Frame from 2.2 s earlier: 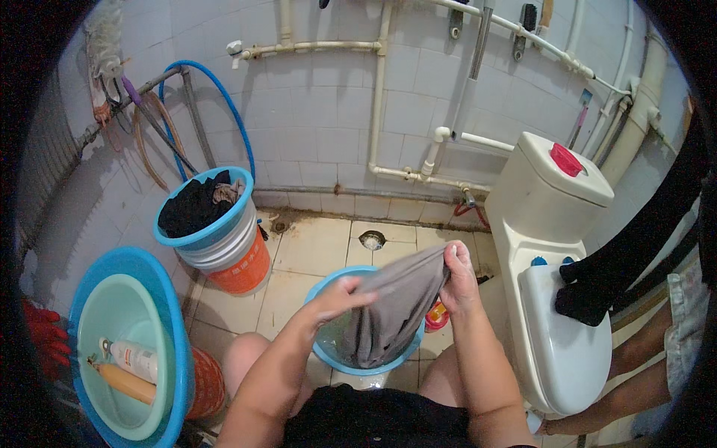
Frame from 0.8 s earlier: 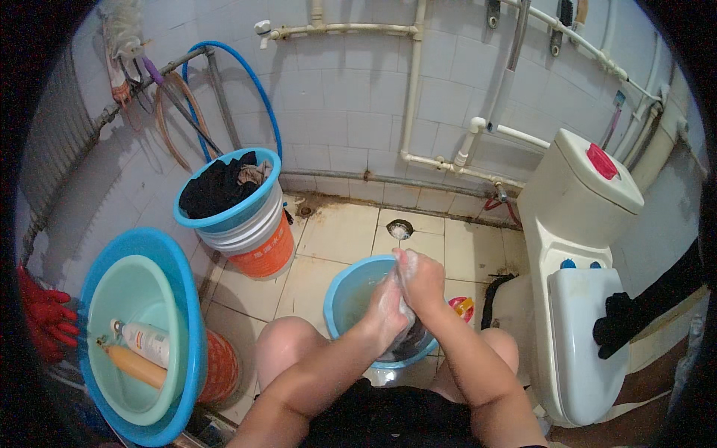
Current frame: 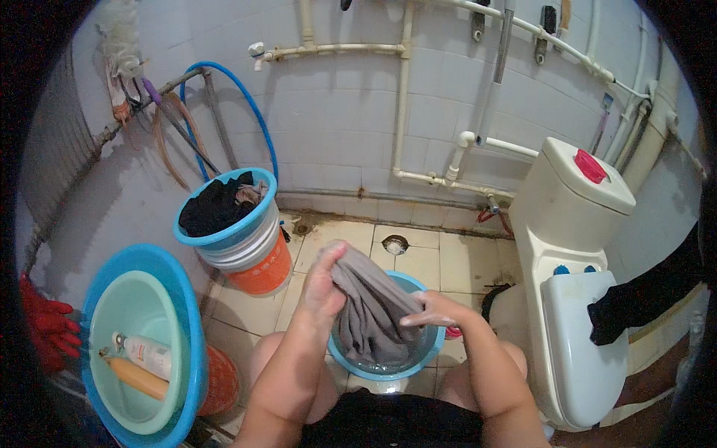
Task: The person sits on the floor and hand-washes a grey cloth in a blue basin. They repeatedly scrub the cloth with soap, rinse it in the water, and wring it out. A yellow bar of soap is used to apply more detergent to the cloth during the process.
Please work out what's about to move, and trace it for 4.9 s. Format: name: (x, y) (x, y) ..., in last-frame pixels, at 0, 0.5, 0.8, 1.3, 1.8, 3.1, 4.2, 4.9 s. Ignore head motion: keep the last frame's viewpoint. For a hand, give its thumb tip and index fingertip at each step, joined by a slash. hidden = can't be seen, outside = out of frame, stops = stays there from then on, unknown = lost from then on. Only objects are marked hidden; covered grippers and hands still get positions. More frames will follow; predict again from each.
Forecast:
grey cloth: (373, 310) (381, 305) (383, 314) (400, 312) (386, 316) (393, 322) (381, 328) (404, 315)
left hand: (343, 247)/(352, 248) (369, 263)/(386, 274) (381, 277)/(402, 279) (388, 273)/(391, 276) (367, 255)/(381, 268) (387, 268)/(388, 280) (374, 274)/(393, 283) (401, 312)/(399, 297)
right hand: (403, 321)/(408, 307) (356, 312)/(369, 307) (368, 301)/(381, 298) (418, 269)/(425, 270) (395, 290)/(391, 286) (421, 270)/(419, 271) (369, 300)/(371, 297) (431, 266)/(435, 270)

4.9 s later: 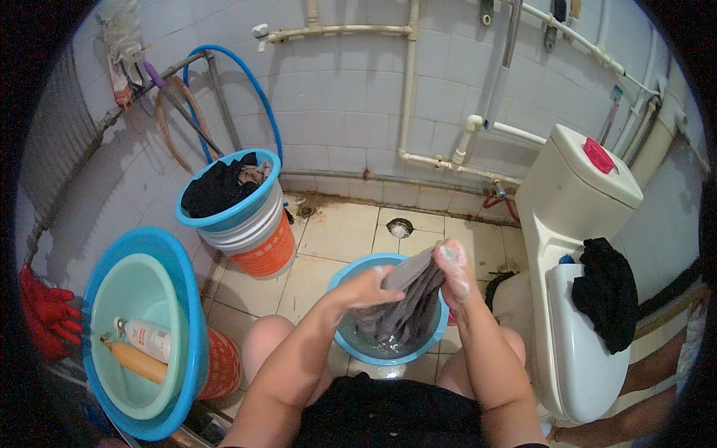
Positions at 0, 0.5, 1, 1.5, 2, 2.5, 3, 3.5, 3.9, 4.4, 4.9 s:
grey cloth: (408, 298) (385, 292) (381, 316) (397, 299) (410, 286) (391, 327) (387, 327) (384, 315) (390, 329) (378, 287) (375, 292)
left hand: (404, 295)/(403, 280) (369, 238)/(391, 243) (378, 257)/(395, 258) (390, 248)/(396, 260) (383, 242)/(396, 241) (380, 256)/(397, 267) (370, 266)/(388, 263) (380, 249)/(394, 260) (383, 265)/(406, 270) (351, 229)/(364, 232) (358, 238)/(375, 244)
right hand: (437, 248)/(440, 252) (413, 263)/(417, 248) (374, 291)/(375, 288) (423, 255)/(417, 254) (443, 246)/(446, 234) (372, 287)/(383, 291) (373, 279)/(383, 278) (373, 297)/(381, 298) (376, 277)/(388, 275) (404, 298)/(412, 281) (386, 288)/(387, 284)

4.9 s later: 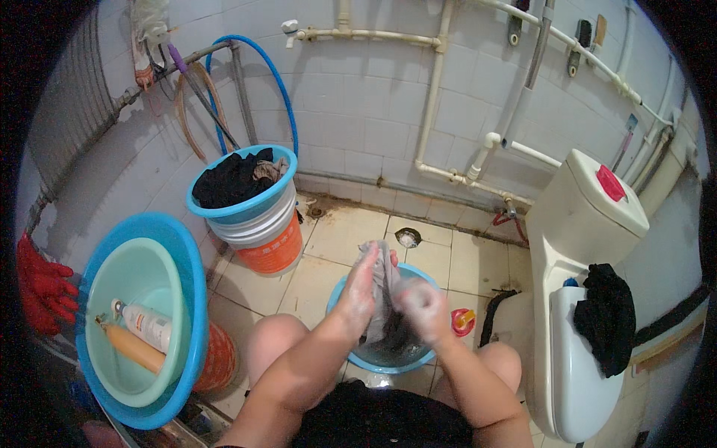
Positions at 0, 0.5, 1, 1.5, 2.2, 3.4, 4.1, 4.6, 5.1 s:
grey cloth: (384, 300) (397, 331) (389, 299) (390, 313) (403, 321) (407, 317) (394, 323) (396, 318) (395, 313)
left hand: (372, 245)/(388, 253) (399, 275)/(421, 280) (362, 242)/(377, 242) (371, 248)/(390, 255) (427, 289)/(427, 287) (407, 276)/(423, 278) (399, 281)/(406, 284) (397, 283)/(405, 284) (397, 278)/(399, 280)
right hand: (396, 297)/(397, 293) (391, 279)/(402, 283) (409, 307)/(415, 298) (395, 289)/(395, 287) (428, 253)/(434, 260) (422, 260)/(433, 266) (474, 293)/(481, 296) (461, 314)/(473, 318) (465, 321)/(473, 322)

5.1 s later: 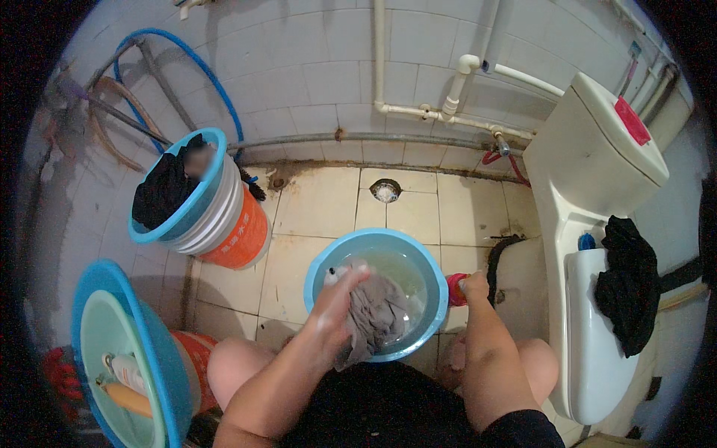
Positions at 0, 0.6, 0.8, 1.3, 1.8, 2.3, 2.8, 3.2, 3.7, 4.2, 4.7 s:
grey cloth: (372, 314) (365, 316) (357, 315) (371, 327) (361, 347) (368, 345) (357, 359) (376, 325) (369, 329) (347, 303) (353, 316)
yellow bar of soap: (462, 284) (471, 276) (443, 308) (374, 405) (338, 393) (377, 382) (351, 369) (460, 313) (403, 327) (386, 408) (398, 397)
left hand: (366, 270)/(371, 268) (346, 264)/(363, 263) (336, 258)/(359, 256) (359, 261)/(387, 261) (350, 262)/(374, 257) (370, 265)/(393, 264) (344, 267)/(389, 270) (342, 261)/(389, 266) (338, 257)/(382, 257) (321, 247)/(336, 241) (344, 268)/(356, 238)
right hand: (465, 280)/(475, 279) (483, 253)/(494, 244) (485, 236)/(484, 225) (420, 261)/(438, 246) (351, 328)/(370, 274) (368, 305)/(404, 255) (340, 325)/(340, 279) (420, 226)/(437, 207) (364, 273)/(387, 225) (363, 337)/(349, 307) (367, 343)/(360, 317)

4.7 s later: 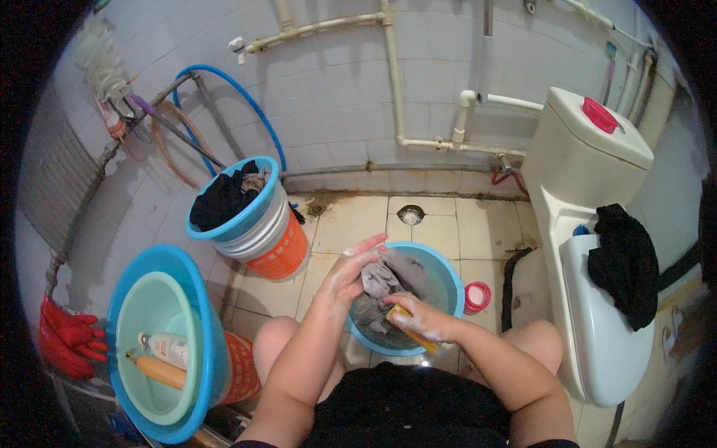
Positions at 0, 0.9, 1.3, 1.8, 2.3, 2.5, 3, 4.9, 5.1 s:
grey cloth: (381, 296) (386, 307) (387, 311) (387, 301) (392, 310) (396, 303) (396, 307) (394, 298) (389, 306)
yellow bar of soap: (412, 328) (408, 267) (398, 275) (409, 279) (406, 274) (411, 313) (401, 316) (473, 269) (463, 290)
left hand: (375, 256)/(384, 236) (381, 256)/(379, 266) (376, 253)/(380, 266) (369, 249)/(372, 266) (382, 254)/(380, 270) (383, 247)/(383, 266) (380, 247)/(382, 266) (373, 251)/(373, 267) (367, 251)/(367, 270)
right hand: (392, 316)/(387, 299) (393, 271)/(406, 243) (384, 278)/(394, 246) (413, 245)/(415, 233) (418, 241)/(412, 229) (409, 257)/(398, 255) (412, 259)/(397, 259) (482, 282)/(497, 271) (494, 270)/(510, 263)

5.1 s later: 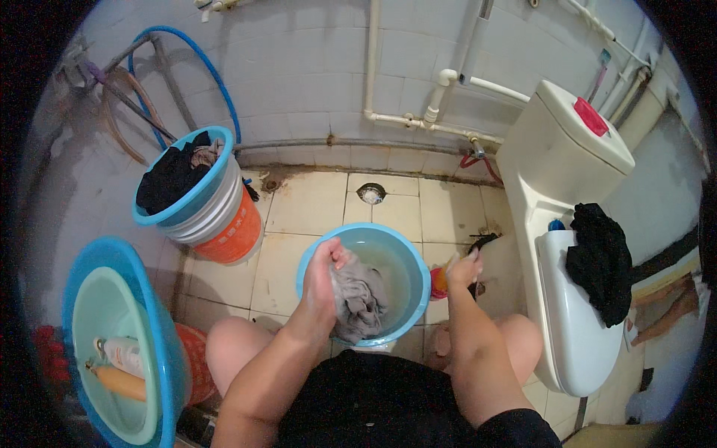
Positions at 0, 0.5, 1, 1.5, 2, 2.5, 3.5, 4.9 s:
grey cloth: (358, 300) (345, 296) (398, 272) (366, 271) (363, 310) (369, 278) (349, 273) (379, 280)
left hand: (332, 239)/(332, 260) (331, 226)/(330, 244) (351, 292)/(349, 272) (341, 212)/(382, 210) (340, 242)/(369, 242) (358, 222)/(368, 224) (344, 232)/(358, 243) (364, 231)/(382, 228)
right hand: (461, 256)/(478, 251) (376, 292)/(377, 270) (476, 196)/(458, 190) (368, 278)/(359, 260) (330, 266)/(348, 264) (386, 241)/(403, 231) (327, 264)/(340, 254) (362, 234)/(386, 191)

